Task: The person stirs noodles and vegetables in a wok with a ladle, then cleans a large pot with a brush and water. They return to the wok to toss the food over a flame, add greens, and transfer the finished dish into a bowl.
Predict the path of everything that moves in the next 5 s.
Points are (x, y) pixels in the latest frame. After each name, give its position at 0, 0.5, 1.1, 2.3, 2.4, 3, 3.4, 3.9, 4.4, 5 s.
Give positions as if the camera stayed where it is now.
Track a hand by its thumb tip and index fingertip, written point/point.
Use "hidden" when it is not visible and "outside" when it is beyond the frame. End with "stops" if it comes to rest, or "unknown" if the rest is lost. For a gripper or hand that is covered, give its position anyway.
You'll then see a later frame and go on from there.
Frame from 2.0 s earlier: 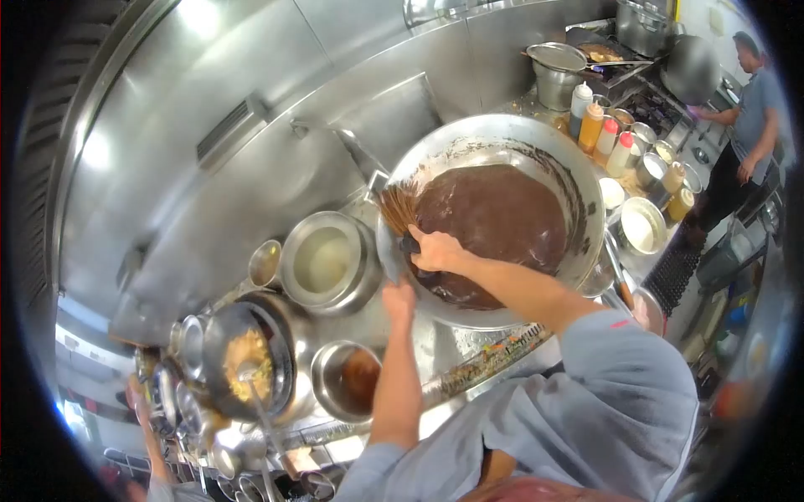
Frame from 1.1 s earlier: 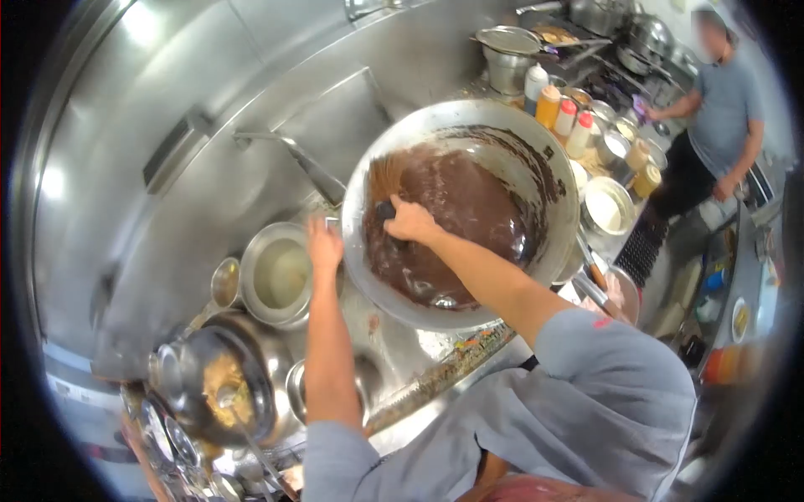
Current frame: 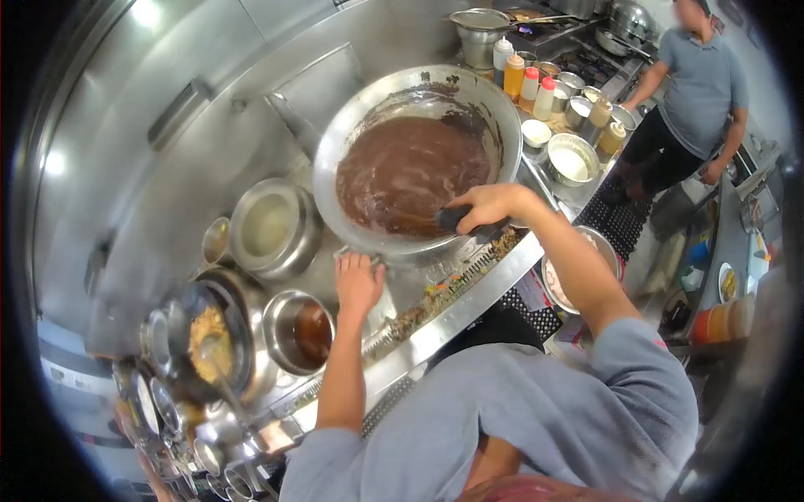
large silver wok: (417, 163) (416, 161) (415, 161) (387, 140) (386, 138) (368, 127) (338, 96) (313, 117) (390, 151) (405, 164)
bamboo wok brush with black handle: (446, 221) (532, 185) (559, 167) (483, 135) (476, 130) (437, 93) (339, 48) (379, 49) (550, 147) (557, 256)
left hand: (376, 260)/(364, 259) (474, 255)/(457, 261) (454, 236)/(435, 257) (370, 209)/(350, 244) (365, 208)/(345, 243) (340, 201)/(322, 223) (267, 161)/(273, 181) (229, 144)/(246, 161) (467, 210)/(441, 222) (507, 230)/(484, 233)
right hand: (463, 235)/(451, 214) (560, 214)/(551, 184) (583, 200)/(574, 183) (493, 179)/(492, 129) (486, 176)/(486, 126) (432, 139)/(440, 90) (321, 90)/(336, 46) (360, 86)/(372, 32) (562, 186)/(564, 152) (578, 280)/(570, 254)

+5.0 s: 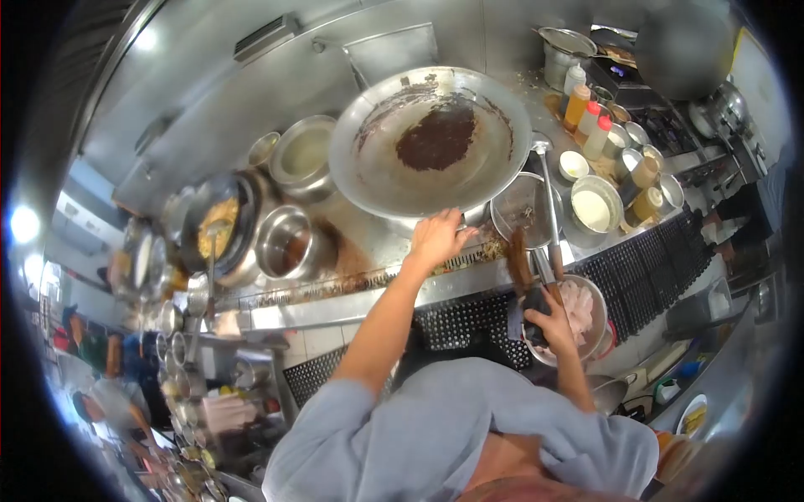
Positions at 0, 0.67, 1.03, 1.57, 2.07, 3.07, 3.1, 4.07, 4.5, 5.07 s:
bamboo wok brush with black handle: (529, 286) (391, 285) (309, 325) (271, 289) stops
long steel ladle: (211, 270) (211, 270) (211, 270) (211, 270) (211, 270) (270, 183) (266, 185) (276, 186) (276, 209) (272, 190)
left hand: (475, 231)/(455, 224) (337, 407)/(339, 410) (370, 466)/(369, 469) (364, 468)/(366, 471) (252, 432)/(254, 432) (208, 343)/(212, 345) (208, 339)/(212, 341) (287, 248)/(291, 238) (298, 199)/(303, 203) (276, 190)/(279, 195)
right hand: (526, 314)/(537, 288) (403, 317)/(408, 284) (316, 340)/(321, 323) (266, 303)/(273, 282) (226, 278)/(240, 274) (267, 180)/(266, 183) (264, 184)/(264, 188) (276, 192)/(276, 198) (269, 242)/(280, 234) (253, 201)/(249, 209)

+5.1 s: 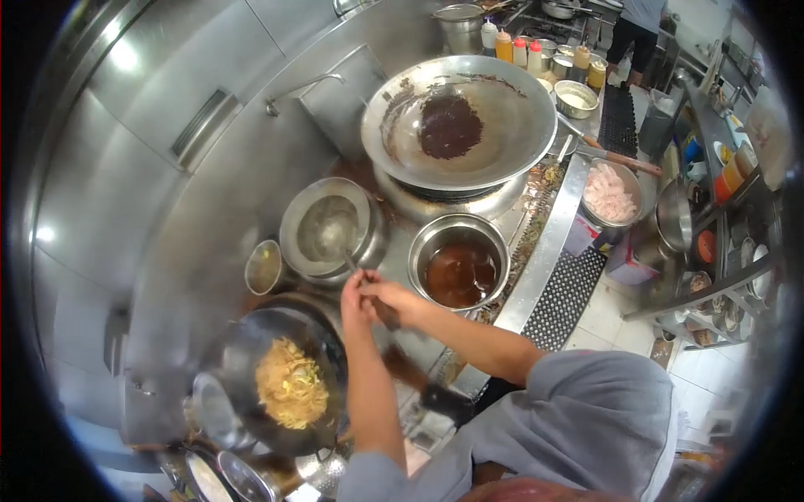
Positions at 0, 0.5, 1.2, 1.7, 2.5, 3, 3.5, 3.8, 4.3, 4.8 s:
long steel ladle: (356, 267) (345, 336) (320, 243) (283, 209) (278, 190) (322, 248) (288, 209) (307, 185) (307, 268) (344, 308)
left hand: (353, 269)/(362, 271) (352, 346)/(352, 353) (305, 246)/(303, 249) (291, 203)/(297, 210) (261, 181)/(263, 185) (334, 247)/(338, 255) (275, 203)/(272, 208) (306, 174)/(307, 176) (322, 280)/(315, 275) (369, 327)/(356, 321)
right hand: (359, 286)/(361, 300) (388, 287)/(384, 293) (437, 346)/(433, 345) (467, 335)/(456, 332) (483, 337)/(472, 332) (484, 335)/(470, 337) (485, 329)/(477, 330) (492, 326)/(484, 327) (470, 340)/(460, 341) (441, 364)/(431, 364)

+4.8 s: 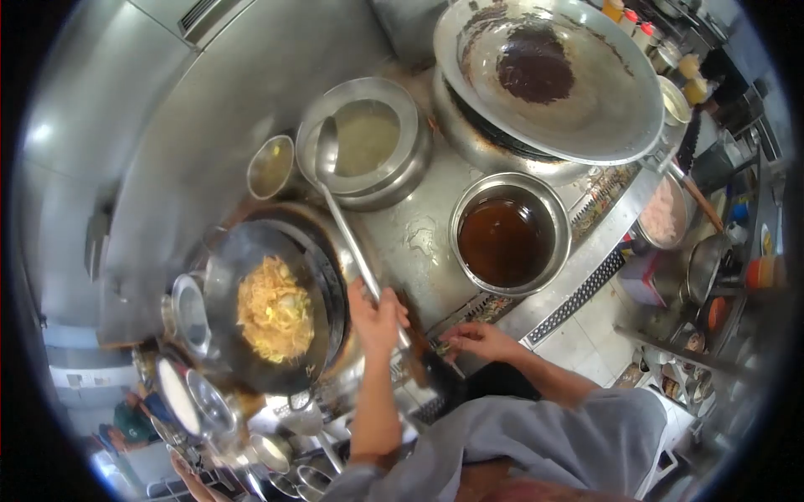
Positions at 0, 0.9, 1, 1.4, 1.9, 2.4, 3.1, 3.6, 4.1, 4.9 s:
long steel ladle: (362, 261) (436, 354) (428, 379) (410, 422) stops
white folded cloth: hidden hidden hidden hidden hidden outside outside outside (558, 492) hidden
left hand: (387, 290)/(372, 276) (354, 477)/(348, 480) (368, 486)/(362, 483) (452, 477)/(455, 474) (491, 484)/(493, 479) (464, 500)/(453, 498) outside (586, 500)/(599, 492) (553, 493)/(565, 487) outside
right hand: (454, 346)/(442, 341) (484, 385)/(485, 366) (464, 401)/(463, 383) (370, 471)/(357, 461) (424, 459)/(416, 457) (404, 484)/(397, 481) outside/(409, 495) outside/(423, 495) outside outside

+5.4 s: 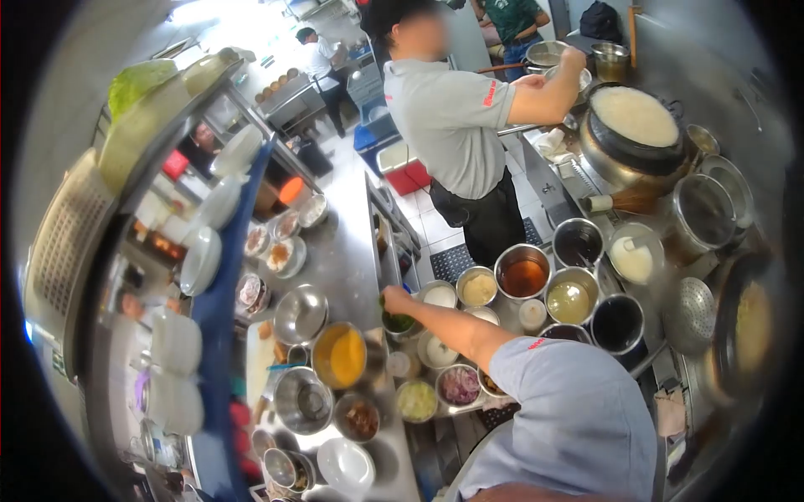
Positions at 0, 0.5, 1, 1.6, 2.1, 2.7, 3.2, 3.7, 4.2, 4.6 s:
black wok: (750, 324) (750, 324) (750, 324) (750, 324) (759, 326) (762, 333) (765, 332) (765, 332) (765, 332) (764, 350)
stir-fry noodles with vegetables: (752, 323) (752, 323) (752, 323) (752, 323) (752, 323) (760, 336) (764, 337) (767, 335) (768, 336) (767, 351)
white folded cloth: hidden (426, 483) (576, 443) (687, 388) (731, 353) (727, 364) (718, 373) (681, 380) (720, 372) (730, 380)
handful of green scallions: (394, 314) (500, 251) (777, 263) (766, 321) (766, 321) (766, 330) (766, 328) (768, 323) (773, 331) hidden
left hand: (431, 457)/(442, 448) (412, 479)/(430, 462) (566, 430)/(578, 422) (683, 364)/(691, 372) (737, 355)/(735, 354) (732, 365)/(731, 362) (724, 360)/(720, 371) (681, 365)/(677, 373) (723, 351)/(720, 364) (738, 375)/(736, 377)
right hand: (386, 305)/(385, 302) (489, 264)/(485, 251) unknown

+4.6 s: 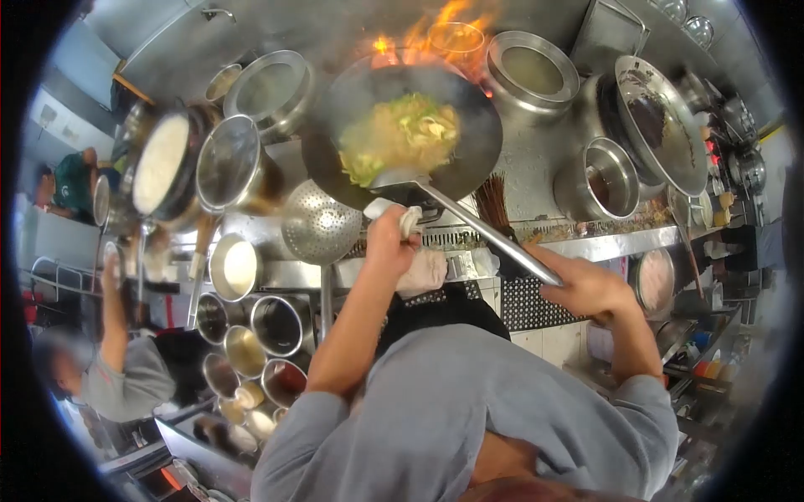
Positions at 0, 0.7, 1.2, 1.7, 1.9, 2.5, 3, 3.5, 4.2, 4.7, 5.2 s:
long steel ladle: (477, 228) (485, 235) (492, 202) (437, 125) (412, 170) (473, 177) (461, 170) (480, 174) (533, 122) (472, 160) (454, 180)
black wok: (402, 138) (407, 143) (397, 131) (395, 119) (395, 119) (403, 128) (403, 147) (407, 163) (398, 133) (399, 115) (418, 115)
stir-fry noodles with vegetables: (402, 138) (410, 147) (394, 112) (396, 124) (398, 121) (403, 121) (393, 109) (403, 110) (391, 108) (394, 125) (395, 126)
white folded cloth: (397, 217) (395, 213) (377, 200) (368, 231) (374, 202) (402, 220) (404, 248) (408, 263) (382, 206) (392, 187) (381, 188)
left hand: (399, 200)/(405, 200) (395, 198)/(405, 198) (379, 193)/(383, 191) (343, 217)/(378, 213) (353, 190)/(383, 188) (405, 212)/(405, 207) (405, 234)/(405, 223) (409, 250)/(408, 238) (384, 200)/(387, 196) (394, 176)/(393, 175) (382, 177)/(386, 176)
right hand: (546, 290)/(530, 241) (545, 281)/(528, 232) (540, 262)/(534, 212) (459, 166)/(451, 133) (454, 210)/(432, 169) (514, 227)/(503, 187) (503, 210)/(484, 167) (524, 218)/(512, 175) (551, 234)/(563, 178) (474, 253)/(489, 217) (461, 253)/(468, 221)

